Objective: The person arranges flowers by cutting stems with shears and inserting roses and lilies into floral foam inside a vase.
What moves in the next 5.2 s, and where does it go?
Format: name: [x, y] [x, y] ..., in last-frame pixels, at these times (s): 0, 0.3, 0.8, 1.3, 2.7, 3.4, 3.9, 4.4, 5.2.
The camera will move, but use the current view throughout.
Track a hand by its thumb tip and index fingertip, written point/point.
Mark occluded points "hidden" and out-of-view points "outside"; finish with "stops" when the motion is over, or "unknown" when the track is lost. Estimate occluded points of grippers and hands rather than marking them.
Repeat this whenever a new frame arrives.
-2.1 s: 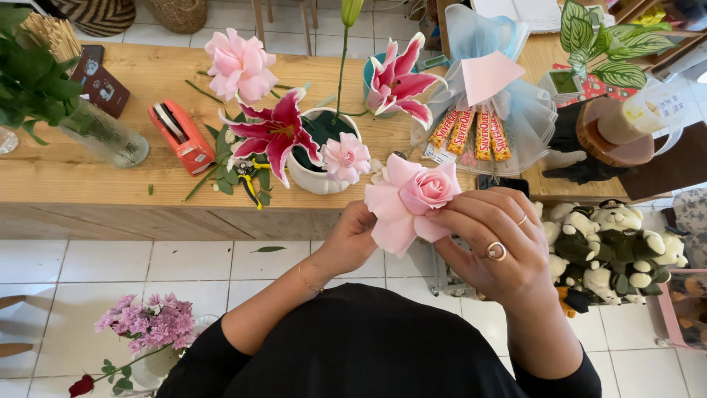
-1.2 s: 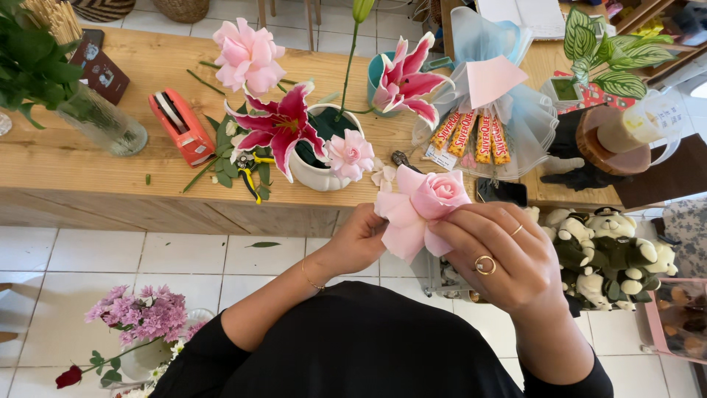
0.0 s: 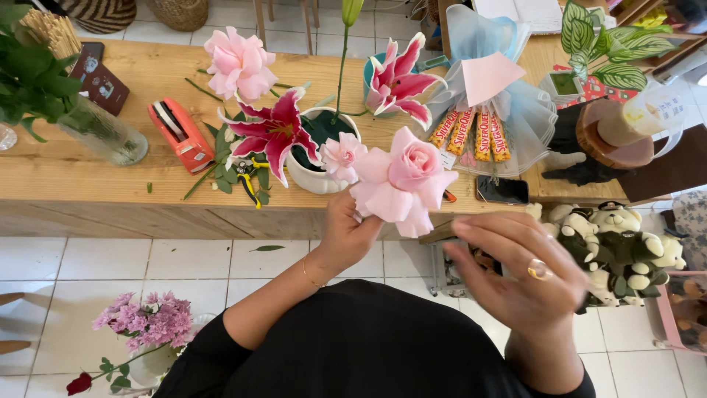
large pale pink rose: [404, 182] [402, 183] [407, 192] [410, 195] [391, 194] [396, 193] [401, 197] [403, 206] [405, 213]
left hand: [387, 206]/[369, 223] [370, 217]/[358, 229] [389, 215]/[392, 214] [395, 217]/[396, 217] [374, 217]/[377, 226] [381, 214]/[386, 214] [387, 219]/[391, 221] [390, 224]/[398, 221] [388, 229]/[393, 230]
right hand: [446, 242]/[464, 232] [425, 209]/[426, 197] [416, 197]/[415, 206] [425, 201]/[418, 219] [408, 209]/[435, 199] [409, 207]/[429, 208] [414, 214]/[428, 217] [417, 224]/[428, 226] [424, 245]/[420, 239]

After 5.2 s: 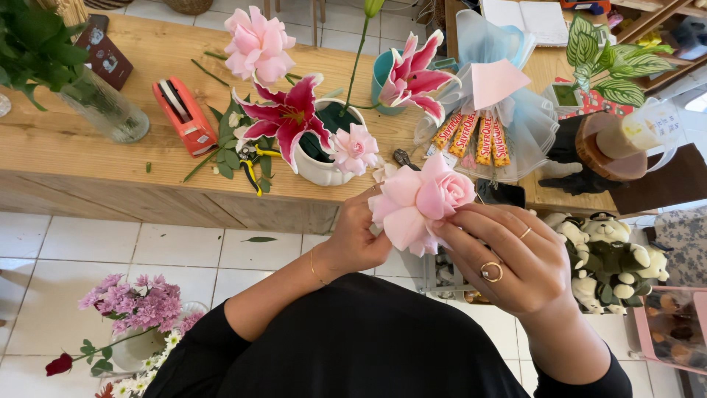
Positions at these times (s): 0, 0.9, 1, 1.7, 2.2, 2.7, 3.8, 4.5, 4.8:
left hand: [399, 219]/[404, 220] [398, 216]/[408, 217] [398, 216]/[401, 223] [396, 214]/[383, 225] [396, 215]/[395, 227] [399, 216]/[394, 228] [410, 217]/[392, 233] [404, 221]/[388, 235] [406, 220]/[384, 236]
right hand: [443, 232]/[440, 225] [440, 228]/[433, 226] [442, 227]/[439, 224] [505, 238]/[507, 247] [444, 226]/[481, 210] [450, 226]/[466, 220] [444, 218]/[458, 228] [464, 242]/[447, 233] [461, 242]/[445, 235]

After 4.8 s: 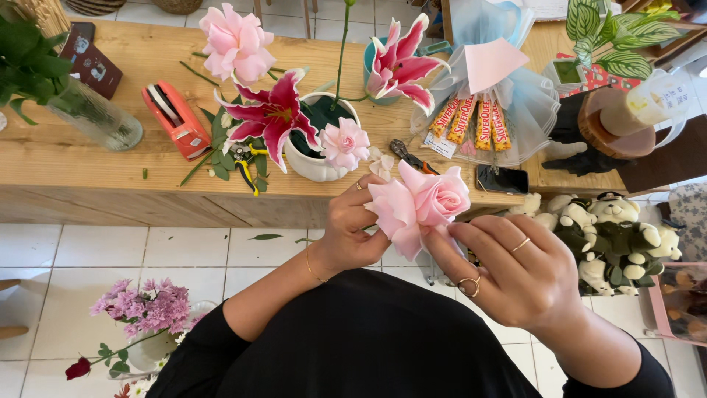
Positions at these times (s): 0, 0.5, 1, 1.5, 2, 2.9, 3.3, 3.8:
left hand: [395, 215]/[375, 233] [393, 213]/[377, 232] [389, 215]/[367, 231] [409, 213]/[384, 226] [413, 218]/[387, 223] [416, 219]/[392, 225] [409, 216]/[390, 222] [410, 218]/[391, 228]
right hand: [447, 238]/[431, 231] [443, 238]/[429, 239] [471, 241]/[459, 251] [470, 233]/[483, 235] [450, 219]/[467, 209] [443, 214]/[457, 219] [435, 206]/[457, 216] [437, 216]/[449, 221]

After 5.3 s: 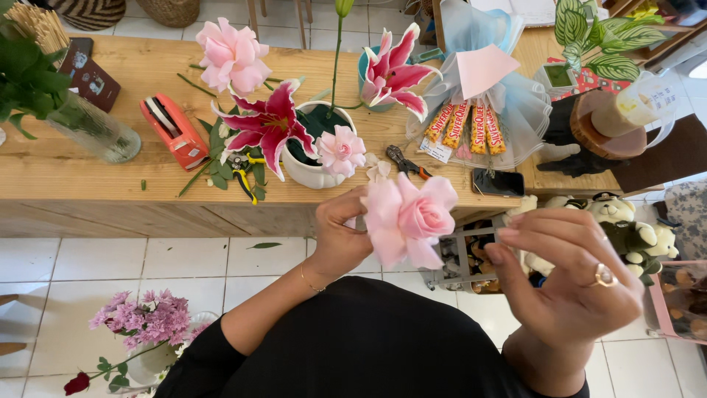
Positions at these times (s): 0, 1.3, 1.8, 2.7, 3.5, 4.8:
left hand: [401, 221]/[392, 216] [402, 218]/[375, 220] [403, 215]/[371, 220] [403, 220]/[366, 229] [407, 238]/[378, 237] [403, 236]/[368, 234]
right hand: [489, 234]/[511, 238] [438, 231]/[468, 215] [430, 230]/[455, 215] [428, 216]/[440, 221] [429, 231]/[439, 236] [446, 243]/[441, 260]

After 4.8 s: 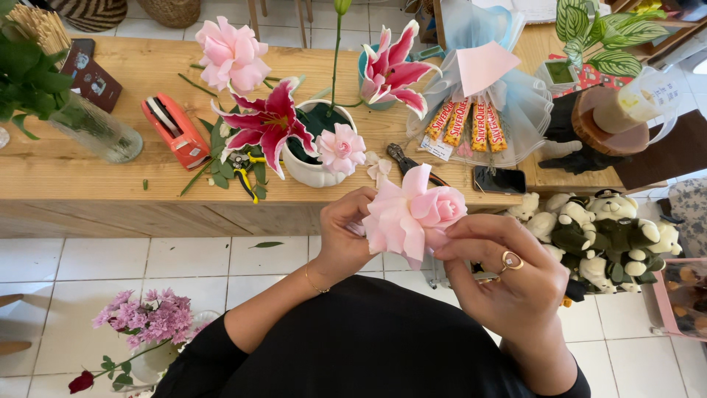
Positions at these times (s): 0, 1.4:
large pale pink rose: [412, 214] [391, 204]
left hand: [402, 232]/[368, 231] [391, 222]/[376, 218]
right hand: [446, 238]/[440, 255] [452, 207]/[447, 213]

